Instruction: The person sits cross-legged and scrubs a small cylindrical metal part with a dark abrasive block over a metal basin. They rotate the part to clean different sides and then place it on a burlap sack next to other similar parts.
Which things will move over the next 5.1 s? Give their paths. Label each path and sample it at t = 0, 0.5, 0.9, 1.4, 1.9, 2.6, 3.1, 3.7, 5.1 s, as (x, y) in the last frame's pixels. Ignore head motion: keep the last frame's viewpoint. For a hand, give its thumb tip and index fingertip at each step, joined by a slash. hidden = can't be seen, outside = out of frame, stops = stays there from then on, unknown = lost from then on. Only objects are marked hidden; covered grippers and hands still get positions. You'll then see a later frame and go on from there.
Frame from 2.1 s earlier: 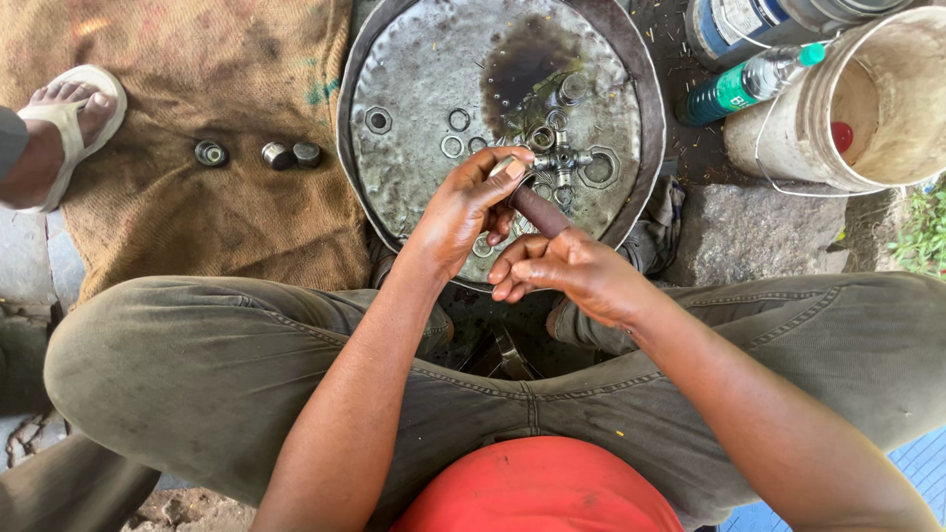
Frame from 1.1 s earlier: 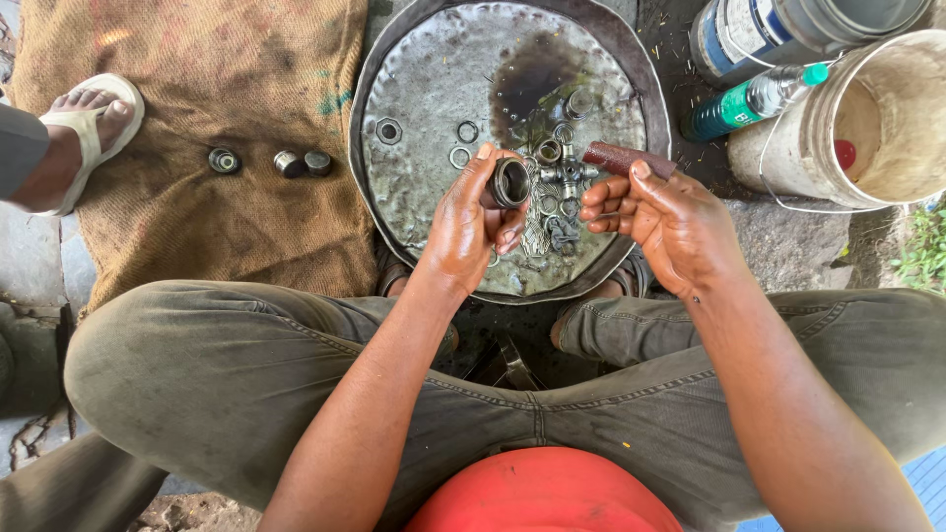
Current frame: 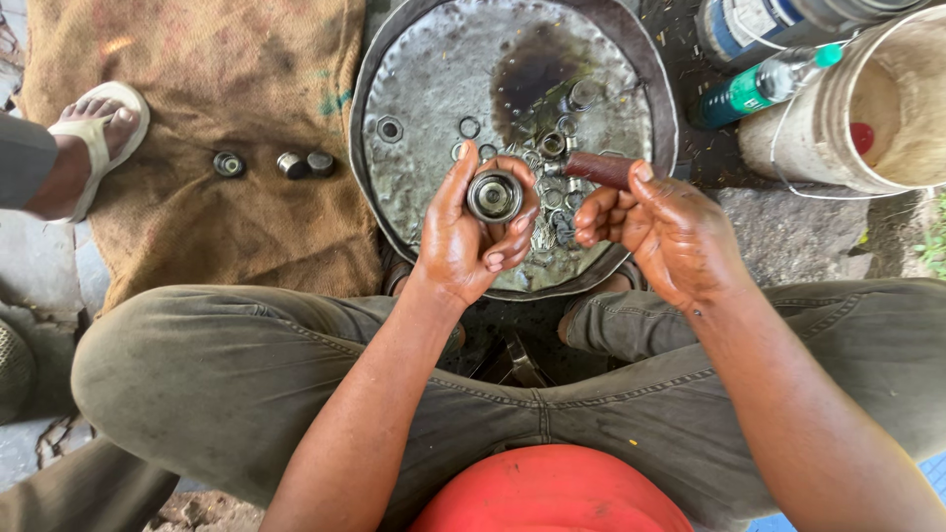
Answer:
cylindrical metal bearing cup: (494, 197) (493, 183) (496, 185) (512, 188) (530, 195) (516, 203) (517, 217) (509, 209) (505, 210)
dark reddish-brown abrasive block: (603, 170) (622, 160) (637, 148) (610, 161) (618, 153) (541, 207) (534, 217) (541, 199) (515, 222)
left hand: (460, 143)/(523, 187) (453, 156)/(509, 167) (461, 160)/(506, 166) (504, 166)/(501, 157) (511, 183)/(524, 163) (505, 172)/(517, 173) (507, 177)/(526, 180) (466, 170)/(515, 187) (490, 175)/(519, 172)
right hand: (646, 162)/(585, 172) (686, 142)/(600, 166) (707, 126)/(612, 151) (656, 158)/(601, 158) (666, 143)/(602, 148) (539, 250)/(541, 175) (548, 244)/(542, 191) (539, 229)/(529, 167) (512, 263)/(517, 193)

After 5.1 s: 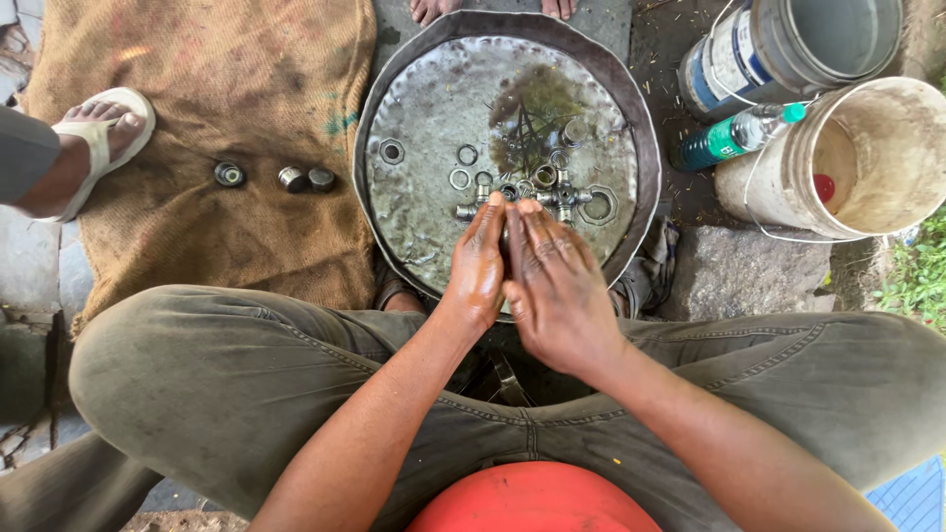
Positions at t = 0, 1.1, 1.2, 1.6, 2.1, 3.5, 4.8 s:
dark reddish-brown abrasive block: (516, 241) (514, 238) (511, 241) (531, 220) (518, 238) (503, 247) (510, 241)
right hand: (512, 279)/(520, 215) (509, 275)/(515, 210) (510, 277)/(512, 215) (523, 255)/(531, 191) (518, 273)/(521, 208) (503, 287)/(504, 224) (510, 276)/(508, 216)

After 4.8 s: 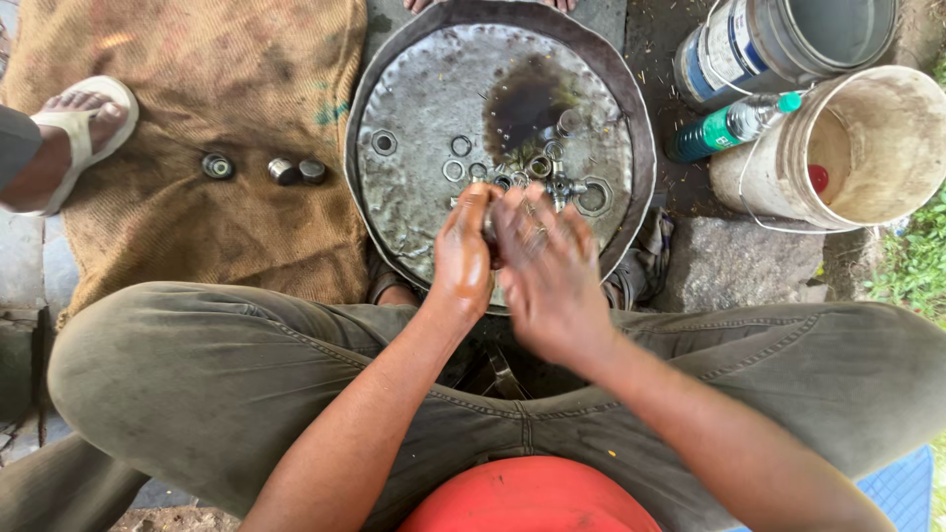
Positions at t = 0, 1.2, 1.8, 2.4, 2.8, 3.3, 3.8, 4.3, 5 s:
dark reddish-brown abrasive block: (504, 232) (513, 224) (516, 216) (521, 211) (492, 244) (510, 219) (519, 213) (500, 242) (515, 217)
right hand: (505, 268)/(502, 207) (515, 257)/(512, 194) (516, 251)/(517, 187) (518, 244)/(521, 180) (496, 283)/(494, 219) (510, 253)/(511, 189) (518, 251)/(521, 185) (504, 278)/(496, 217) (515, 253)/(514, 189)

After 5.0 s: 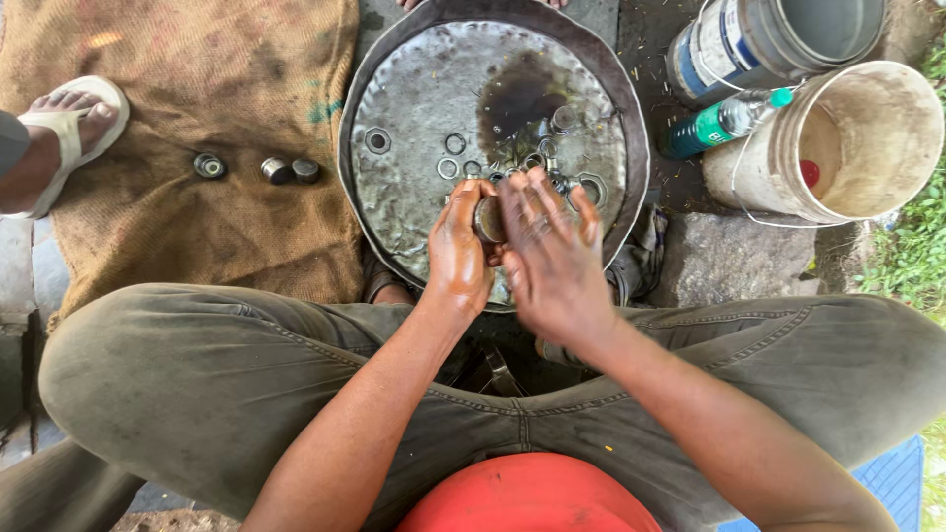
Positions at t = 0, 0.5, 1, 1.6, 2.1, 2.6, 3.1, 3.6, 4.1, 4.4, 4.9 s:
dark reddish-brown abrasive block: (510, 214) (515, 208) (496, 235) (506, 219) (488, 251) (503, 223) (516, 203) (492, 233) (487, 249) (488, 246) (498, 223)
right hand: (510, 250)/(509, 187) (515, 244)/(516, 180) (501, 267)/(492, 207) (509, 254)/(505, 189) (491, 286)/(481, 228) (504, 260)/(501, 196) (517, 237)/(514, 176) (501, 271)/(491, 207) (492, 287)/(485, 224) (491, 284)/(483, 220) (500, 264)/(499, 198)

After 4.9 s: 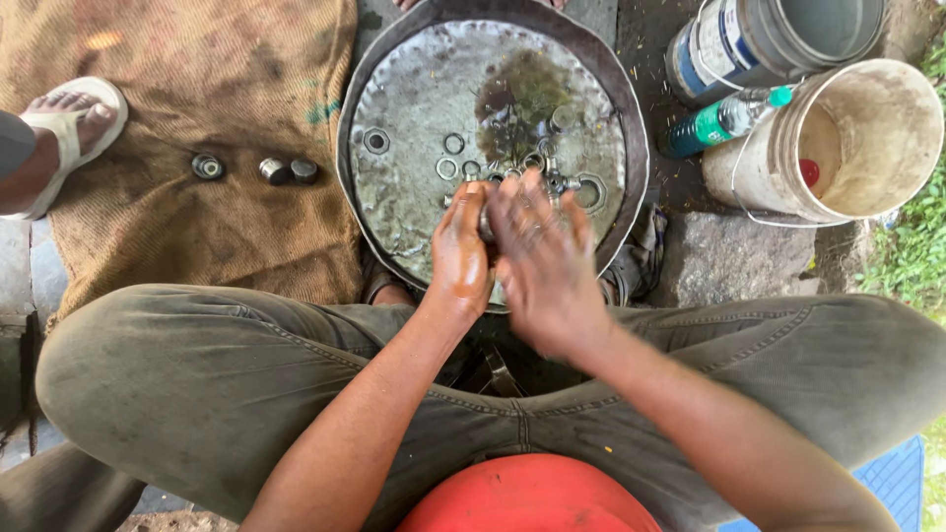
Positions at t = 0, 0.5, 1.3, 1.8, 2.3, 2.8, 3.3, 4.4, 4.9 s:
dark reddish-brown abrasive block: (501, 223) (516, 210) (501, 221) (491, 245) (515, 212) (516, 206) (496, 228) (491, 248) (501, 231)
right hand: (503, 264)/(502, 198) (514, 246)/(513, 183) (510, 259)/(504, 193) (495, 284)/(489, 221) (511, 248)/(511, 185) (517, 240)/(514, 177) (501, 266)/(490, 207) (495, 281)/(487, 219) (503, 270)/(500, 204)

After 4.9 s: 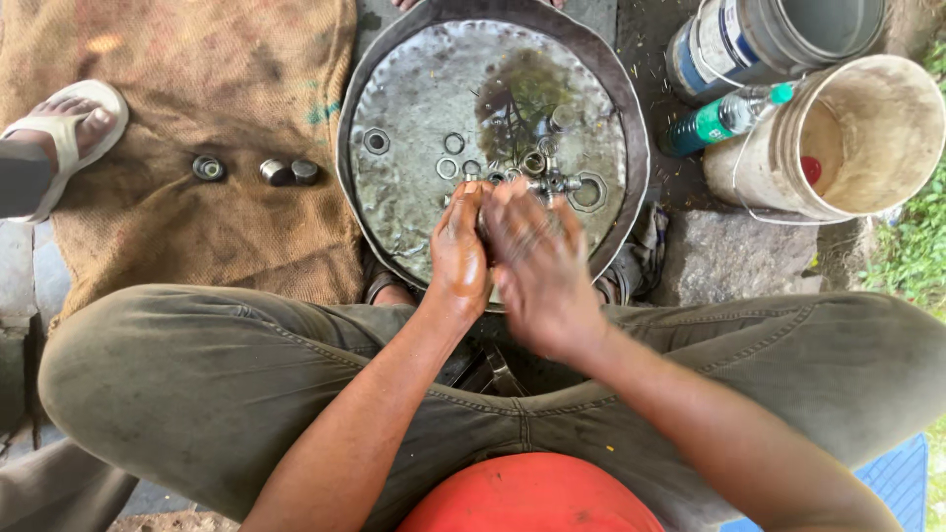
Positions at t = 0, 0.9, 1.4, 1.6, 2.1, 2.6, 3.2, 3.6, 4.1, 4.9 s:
dark reddish-brown abrasive block: (495, 229) (483, 248) (499, 220) (508, 211) (494, 239) (484, 242) (480, 247) (513, 206) (488, 232) (482, 245)
left hand: (471, 192)/(488, 193) (461, 183)/(479, 192) (458, 184)/(477, 193) (463, 186)/(480, 198) (471, 188)/(492, 197) (468, 183)/(485, 191) (455, 181)/(474, 192) (464, 188)/(482, 199) stops
right hand: (498, 269)/(494, 202) (486, 286)/(477, 221) (504, 262)/(499, 196) (513, 246)/(506, 186) (497, 271)/(487, 210) (488, 283)/(480, 217) (490, 284)/(475, 223) (511, 243)/(509, 181) (498, 272)/(485, 211) (488, 284)/(478, 221)

